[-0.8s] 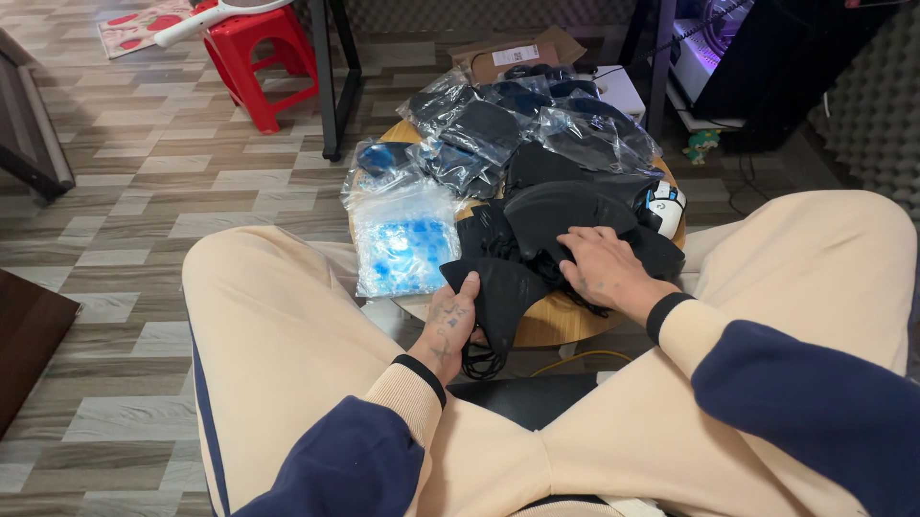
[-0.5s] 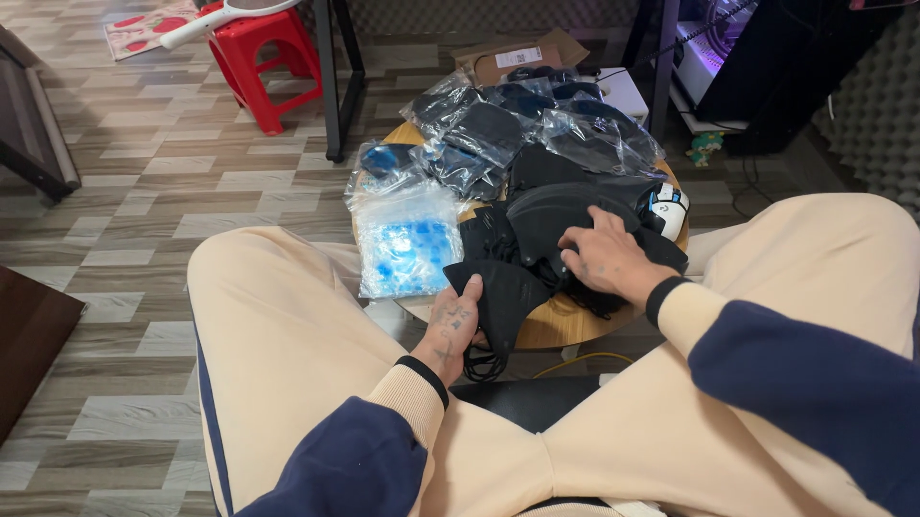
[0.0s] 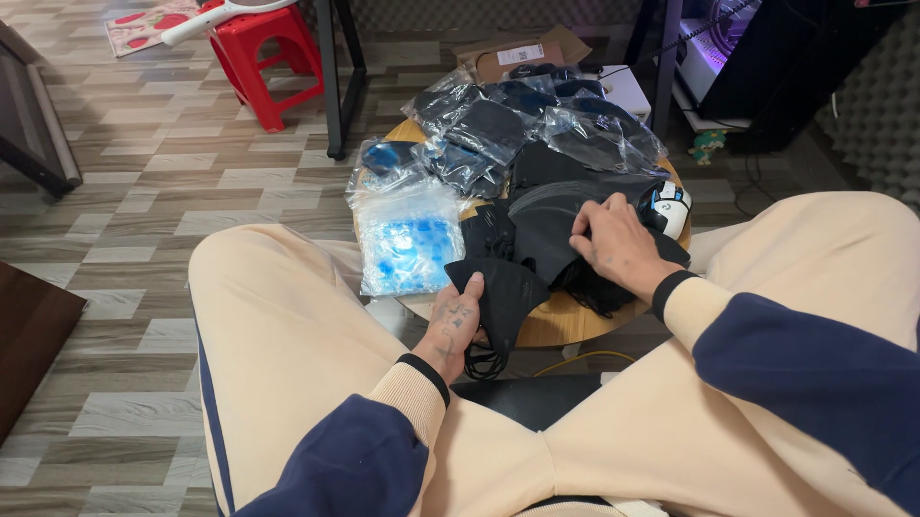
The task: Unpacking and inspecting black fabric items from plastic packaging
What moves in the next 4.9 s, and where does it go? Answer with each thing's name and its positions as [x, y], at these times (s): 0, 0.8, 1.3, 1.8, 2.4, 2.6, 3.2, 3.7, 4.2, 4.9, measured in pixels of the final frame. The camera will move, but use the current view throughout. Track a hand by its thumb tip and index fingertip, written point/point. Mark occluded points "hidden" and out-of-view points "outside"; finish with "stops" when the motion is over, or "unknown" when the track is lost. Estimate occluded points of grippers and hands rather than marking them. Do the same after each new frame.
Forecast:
black fabric face mask: [553, 233] [522, 289] [526, 288] [526, 293] [527, 292] [525, 295] [501, 287] [501, 289] [493, 284] hidden
black fabric face mask: hidden [555, 221] [555, 221] [555, 221] [555, 221] [555, 221] [555, 221] [555, 221] [561, 245] [526, 289]
left hand: [485, 265]/[468, 278] [492, 250]/[484, 267] [503, 233]/[498, 263] [500, 239]/[499, 258] [495, 236]/[521, 246] [510, 257]/[505, 273] [467, 268]/[455, 280] [479, 256]/[463, 272] [465, 259]/[452, 272] [508, 251]/[498, 268]
right hand: [574, 241]/[576, 235] [564, 262]/[552, 257] [558, 278]/[561, 269] [554, 269]/[546, 279] [552, 265]/[542, 281] [548, 264]/[544, 272] [558, 264]/[555, 242] [567, 259]/[562, 252] [592, 229]/[587, 217] [562, 275]/[566, 268]

